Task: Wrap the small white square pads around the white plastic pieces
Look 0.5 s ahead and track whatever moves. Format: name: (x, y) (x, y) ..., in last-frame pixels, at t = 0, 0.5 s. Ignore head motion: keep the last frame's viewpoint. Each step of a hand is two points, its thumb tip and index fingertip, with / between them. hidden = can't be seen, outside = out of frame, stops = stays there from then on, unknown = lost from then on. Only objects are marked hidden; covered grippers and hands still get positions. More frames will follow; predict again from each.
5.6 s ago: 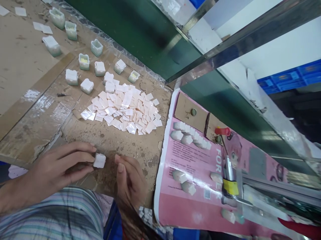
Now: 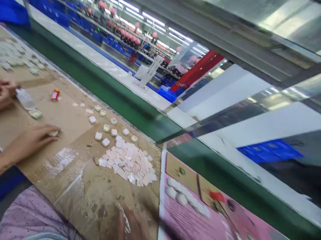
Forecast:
left hand: (53, 134)/(59, 129) (93, 187)/(106, 197)
right hand: (118, 206)/(120, 195) (116, 167)/(114, 166)

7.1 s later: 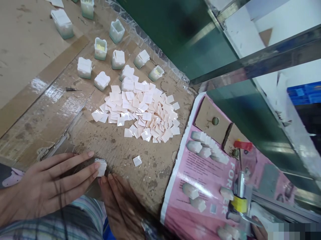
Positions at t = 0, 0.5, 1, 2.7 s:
left hand: (76, 187)/(101, 181) (72, 179)/(97, 179) (74, 193)/(97, 186) (79, 174)/(97, 172)

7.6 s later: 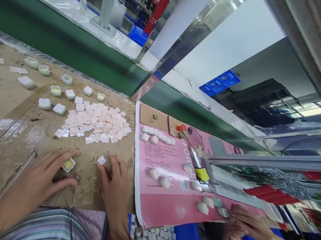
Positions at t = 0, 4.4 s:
white plastic piece: (68, 165) (73, 173)
small white square pad: (102, 160) (74, 171)
left hand: (67, 172)/(73, 159) (38, 186)/(66, 177)
right hand: (101, 166)/(106, 156) (69, 198)/(64, 189)

